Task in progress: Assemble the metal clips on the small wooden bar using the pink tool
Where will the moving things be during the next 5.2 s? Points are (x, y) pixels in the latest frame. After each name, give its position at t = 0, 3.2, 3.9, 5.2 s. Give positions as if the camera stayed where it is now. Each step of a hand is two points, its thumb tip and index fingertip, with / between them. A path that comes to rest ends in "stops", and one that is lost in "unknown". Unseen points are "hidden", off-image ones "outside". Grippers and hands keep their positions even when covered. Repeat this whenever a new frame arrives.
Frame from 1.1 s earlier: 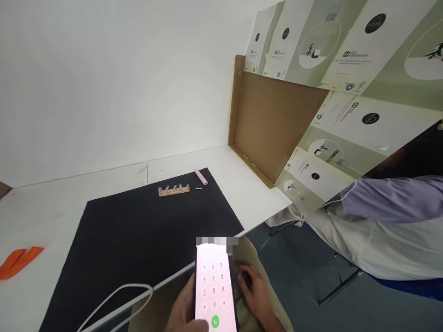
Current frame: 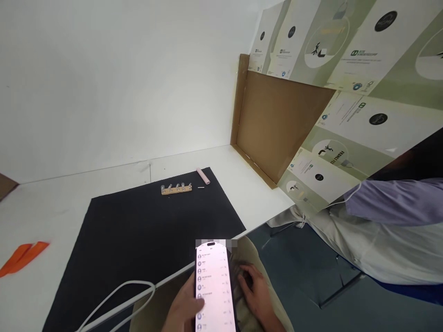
small metal rod bit: (201, 187) (201, 187) hidden (190, 176)
left hand: (203, 293)/(212, 262) (156, 246)/(171, 223) (189, 201)/(189, 194) (188, 196)/(190, 193)

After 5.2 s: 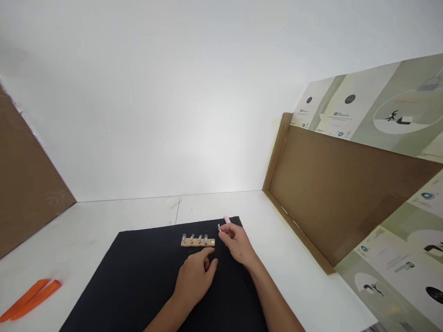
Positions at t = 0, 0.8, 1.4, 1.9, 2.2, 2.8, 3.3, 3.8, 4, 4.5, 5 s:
small metal rod bit: (219, 228) hidden hidden (205, 245) (207, 243) (210, 243) (210, 245) (208, 242) (206, 245) (206, 245) (208, 242)
left hand: (214, 257)/(215, 250) (210, 244)/(210, 239) (208, 241)/(210, 239) (204, 237)/(209, 241) (197, 232)/(199, 234) (207, 242)/(211, 243) stops
right hand: (220, 234)/(219, 233) (206, 249)/(208, 243) (208, 251)/(207, 251) (211, 245)/(207, 254) (213, 244)/(211, 253) (214, 243)/(215, 252) (213, 246)/(214, 252) (214, 243)/(213, 248) (213, 247)/(213, 251) (213, 247)/(214, 250) (213, 243)/(214, 247)

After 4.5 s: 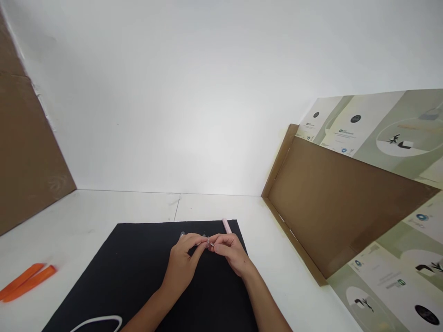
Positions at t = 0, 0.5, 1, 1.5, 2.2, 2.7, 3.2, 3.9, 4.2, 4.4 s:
small metal rod bit: (211, 243) (212, 241) (213, 237) (212, 237) (213, 235) (213, 236) (212, 237) (212, 239) (214, 239) (212, 246)
right hand: (212, 247)/(213, 250) (213, 243)/(213, 247) (214, 239)/(214, 245) (213, 241)/(211, 244) (214, 238)/(212, 243) (213, 239)/(211, 244) (213, 240)/(211, 243) (213, 242)/(211, 244) (214, 242)/(213, 246) (214, 248)/(214, 250)

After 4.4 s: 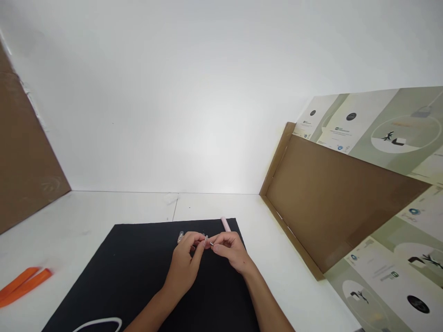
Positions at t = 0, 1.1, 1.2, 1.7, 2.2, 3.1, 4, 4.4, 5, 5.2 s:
small metal rod bit: (211, 244) (214, 232) (215, 232) (212, 234) (210, 240) (216, 229) (216, 234) (215, 239) (211, 243) (214, 233)
right hand: (213, 246)/(213, 249) (215, 234)/(211, 240) (215, 233)/(212, 240) (214, 236)/(208, 242) (212, 240)/(210, 248) (215, 231)/(214, 238) (217, 235)/(216, 243) (216, 239)/(215, 247) (211, 247)/(212, 253) (215, 236)/(214, 243)

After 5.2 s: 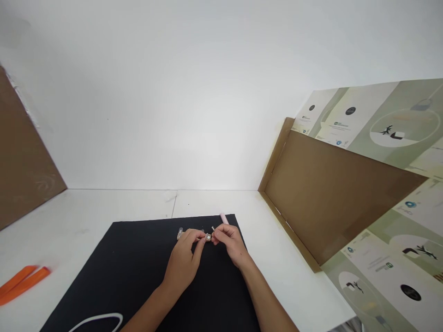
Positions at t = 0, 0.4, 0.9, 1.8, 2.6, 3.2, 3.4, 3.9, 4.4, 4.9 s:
small metal rod bit: (213, 229) (211, 241) (214, 230) (210, 239) (210, 234) (210, 239) (212, 231) (210, 237) (213, 232) (214, 232)
right hand: (214, 231)/(213, 239) (212, 242)/(212, 249) (215, 232)/(214, 239) (211, 242)/(212, 249) (211, 236)/(212, 243) (210, 241)/(212, 248) (212, 233)/(212, 240) (211, 240)/(212, 245) (214, 234)/(212, 239) (215, 234)/(213, 239)

